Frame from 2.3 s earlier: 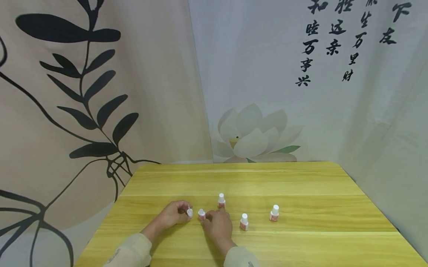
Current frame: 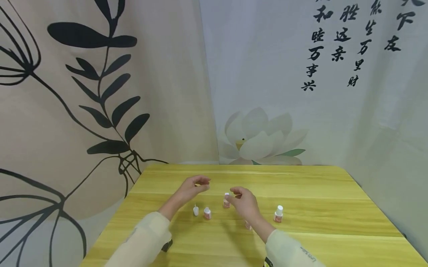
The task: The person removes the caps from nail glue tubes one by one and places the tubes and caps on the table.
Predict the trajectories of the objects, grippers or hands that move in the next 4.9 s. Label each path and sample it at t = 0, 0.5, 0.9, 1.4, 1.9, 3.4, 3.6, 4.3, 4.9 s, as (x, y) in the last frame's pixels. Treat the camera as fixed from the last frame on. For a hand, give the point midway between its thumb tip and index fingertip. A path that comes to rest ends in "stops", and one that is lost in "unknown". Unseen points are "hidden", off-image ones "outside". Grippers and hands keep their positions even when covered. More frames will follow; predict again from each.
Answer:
left hand: (206, 183) (211, 183) (216, 182) (220, 187) (222, 191) (222, 194) stops
right hand: (224, 193) (236, 187) (235, 189) (232, 193) (231, 197) (225, 204) stops

